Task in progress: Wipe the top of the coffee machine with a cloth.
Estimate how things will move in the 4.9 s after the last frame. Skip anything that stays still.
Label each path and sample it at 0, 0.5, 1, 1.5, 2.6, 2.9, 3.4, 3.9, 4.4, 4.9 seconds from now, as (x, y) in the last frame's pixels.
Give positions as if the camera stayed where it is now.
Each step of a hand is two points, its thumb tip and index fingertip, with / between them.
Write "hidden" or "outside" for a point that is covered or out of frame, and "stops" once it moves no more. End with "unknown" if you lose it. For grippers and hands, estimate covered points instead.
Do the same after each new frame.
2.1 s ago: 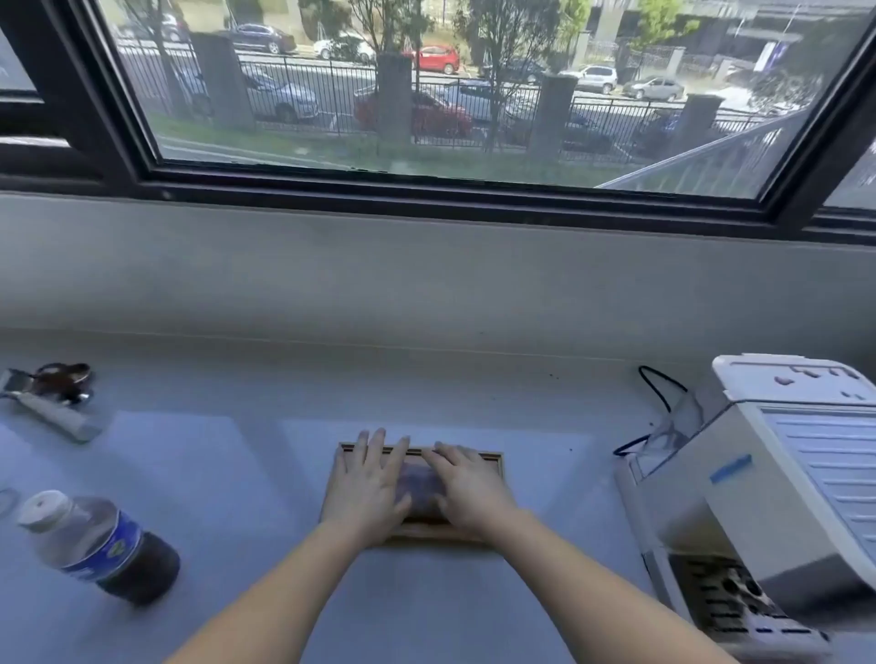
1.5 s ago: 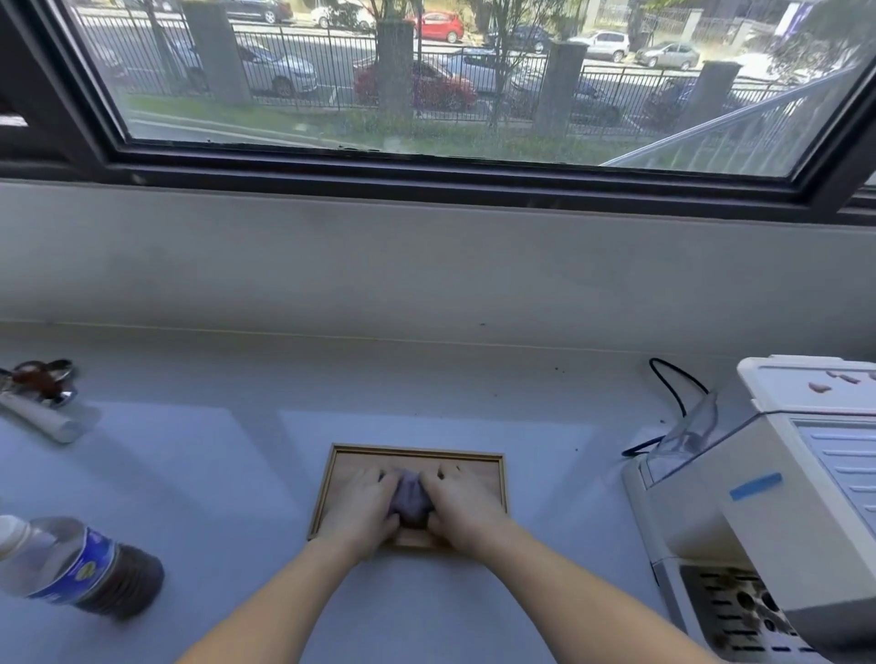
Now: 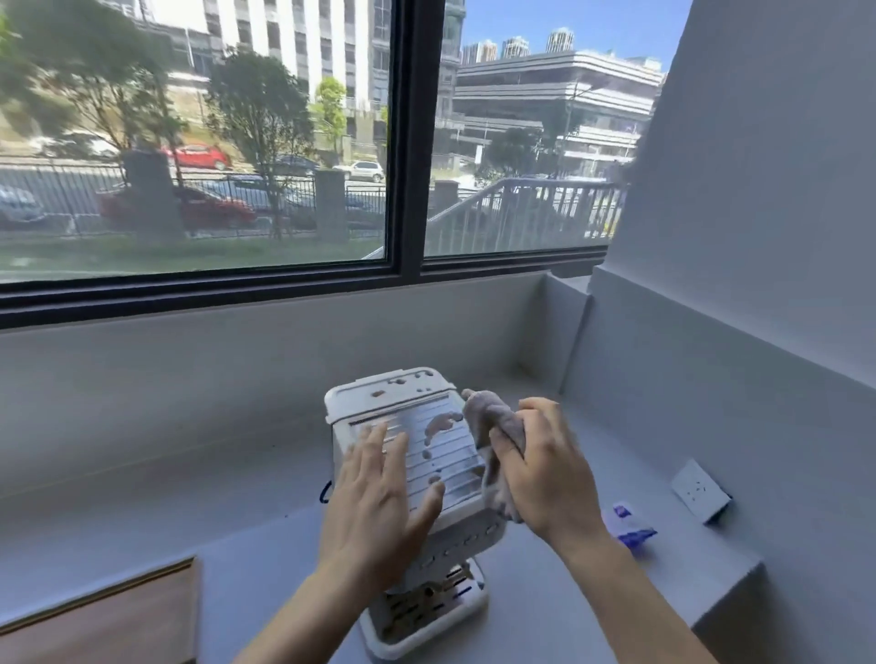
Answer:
gray cloth: (493, 431) (468, 460) (471, 447) (467, 452) (443, 454) (458, 430) (438, 442) (424, 440) (425, 410) (370, 440)
left hand: (437, 479)/(402, 426) (437, 476)/(376, 426) (427, 486)/(377, 426) (416, 501)/(389, 459) (403, 502)/(395, 473) (403, 503)/(397, 473) (401, 507)/(397, 473) (403, 503)/(398, 470) (402, 507)/(400, 476) (408, 508)/(394, 461)
right hand: (498, 432)/(509, 434) (474, 482)/(472, 450) (492, 456)/(475, 428) (495, 467)/(466, 447) (457, 466)/(441, 466) (471, 431)/(457, 435) (449, 443)/(440, 452) (431, 444)/(420, 433) (423, 416)/(414, 412) (384, 452)/(358, 433)

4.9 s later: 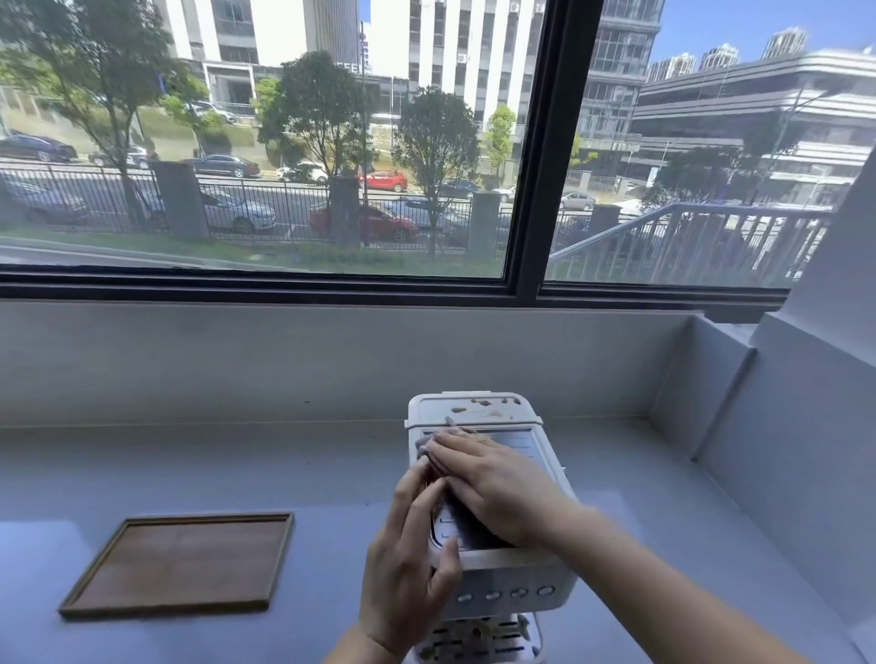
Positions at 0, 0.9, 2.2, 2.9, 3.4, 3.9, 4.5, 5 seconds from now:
gray cloth: (430, 450) (525, 446) (445, 468) (487, 423) (458, 408) (497, 407) (457, 411) (495, 425)
left hand: (450, 531)/(449, 479) (443, 528)/(448, 496) (445, 467)/(460, 446) (478, 433)/(487, 411) (461, 415)/(453, 407) (495, 411)/(500, 398) (451, 417)/(461, 396) (488, 434)/(504, 416)
right hand: (441, 467)/(424, 442) (529, 448)/(523, 454) (496, 488)/(495, 466) (491, 482)/(493, 459) (488, 485)/(493, 448) (488, 485)/(492, 440) (491, 488)/(497, 462) (500, 482)/(496, 460)

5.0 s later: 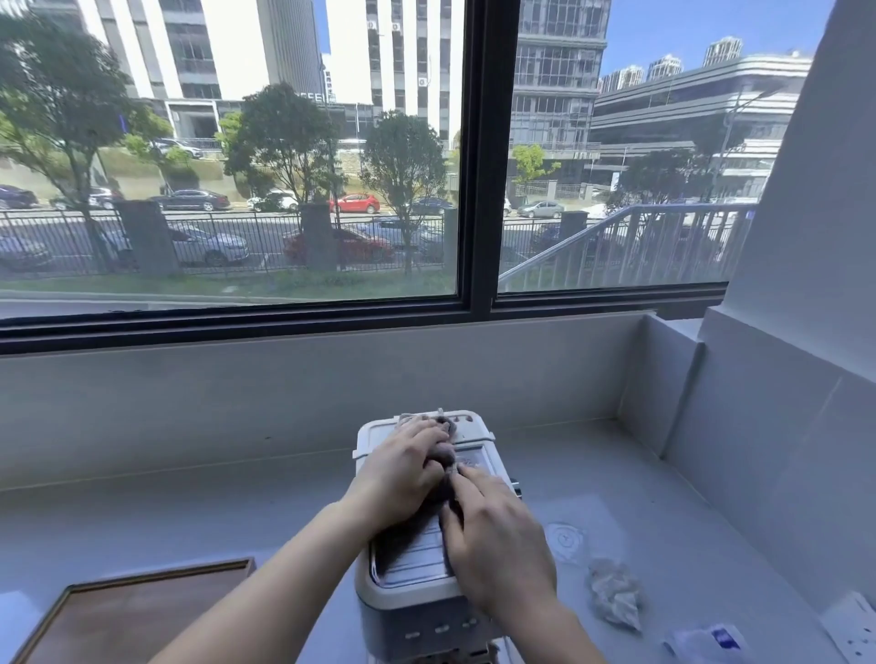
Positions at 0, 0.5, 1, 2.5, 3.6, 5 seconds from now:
gray cloth: (441, 448) (423, 455) (469, 449) (420, 430) (421, 413) (333, 546)
left hand: (434, 458)/(451, 438) (399, 455)/(398, 424) (418, 459)/(400, 420) (420, 459)/(399, 417) (417, 461)/(390, 416) (339, 561)/(343, 556)
right hand: (445, 508)/(442, 485) (421, 467)/(420, 444) (480, 444)/(479, 413) (423, 418)/(415, 418) (427, 411)/(427, 413) (466, 446)/(454, 447)

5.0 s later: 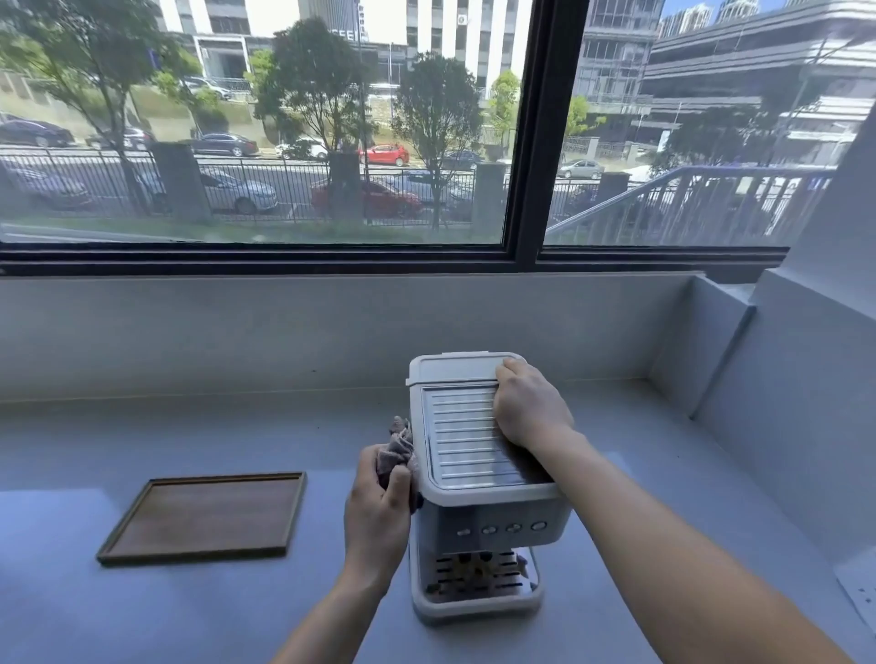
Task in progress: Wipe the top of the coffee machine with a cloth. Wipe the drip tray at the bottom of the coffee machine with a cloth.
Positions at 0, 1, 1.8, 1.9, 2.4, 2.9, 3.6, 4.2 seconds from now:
gray cloth: (396, 455) (466, 614) (567, 643) (571, 639) (555, 634) (539, 587) (526, 568) (504, 571)
left hand: (401, 467)/(404, 464) (473, 607)/(455, 595) (442, 663)/(429, 627) (427, 647)/(399, 600) (446, 611)/(404, 564) stops
right hand: (513, 384)/(500, 385) (521, 446)/(515, 426) outside/(549, 621) (563, 654)/(555, 616) (556, 655)/(552, 642) (540, 600)/(533, 593) (530, 572)/(529, 577) (506, 583)/(503, 591)

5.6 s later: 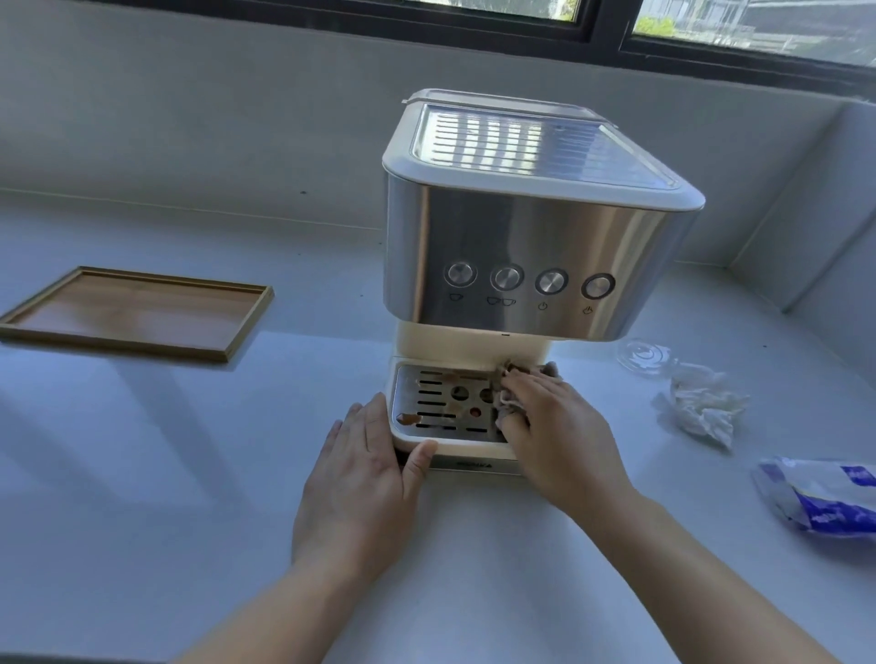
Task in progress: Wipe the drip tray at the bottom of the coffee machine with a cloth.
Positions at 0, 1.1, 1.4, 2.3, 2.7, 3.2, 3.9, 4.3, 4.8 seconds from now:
gray cloth: (511, 394) (481, 416) (506, 420) (495, 390) (491, 389) (480, 393) (458, 418) (434, 423) (429, 426)
right hand: (512, 407)/(503, 398) (482, 437)/(463, 409) (521, 455)/(496, 431) (500, 406)/(486, 405) (505, 397)/(485, 399) (494, 406)/(471, 397) (464, 451)/(439, 415) (450, 446)/(411, 408) (439, 458)/(401, 430)

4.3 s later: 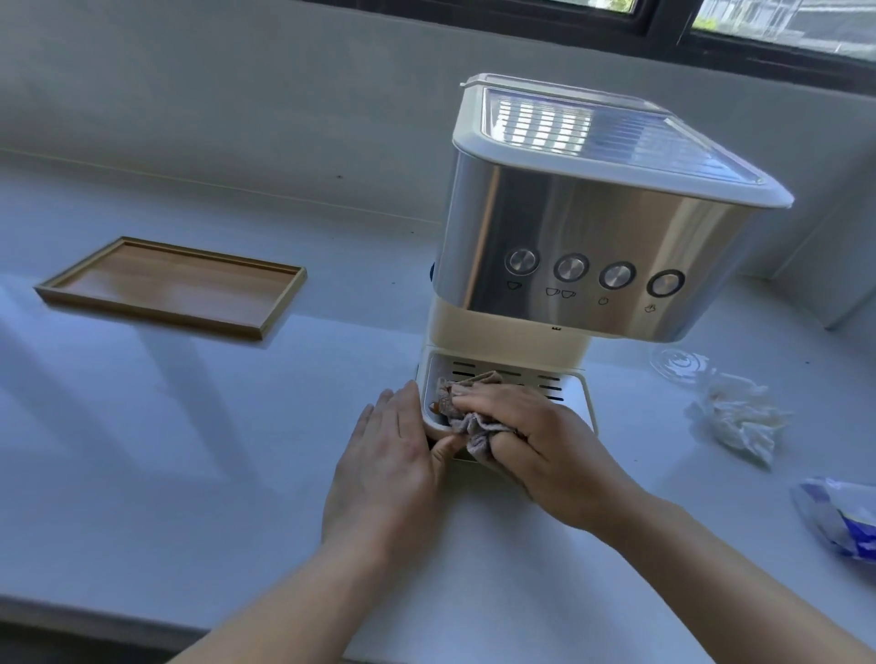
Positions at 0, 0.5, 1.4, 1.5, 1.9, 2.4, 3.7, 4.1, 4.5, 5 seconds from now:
gray cloth: (469, 415) (463, 417) (429, 374) (423, 380) (468, 388) (475, 397) (425, 379) (473, 395) (453, 370) (452, 427)
left hand: (455, 430)/(413, 371) (455, 431)/(412, 371) (456, 437)/(412, 374) (441, 432)/(413, 373) (457, 440)/(407, 381) (457, 438)/(412, 379) (441, 436)/(415, 381) (479, 436)/(454, 349) (450, 363)/(456, 345) (448, 454)/(464, 430)
right hand: (485, 439)/(446, 398) (472, 450)/(434, 419) (435, 375)/(424, 371) (430, 397)/(409, 385) (481, 397)/(473, 393) (481, 407)/(478, 413) (434, 390)/(420, 369) (561, 414)/(553, 390) stops

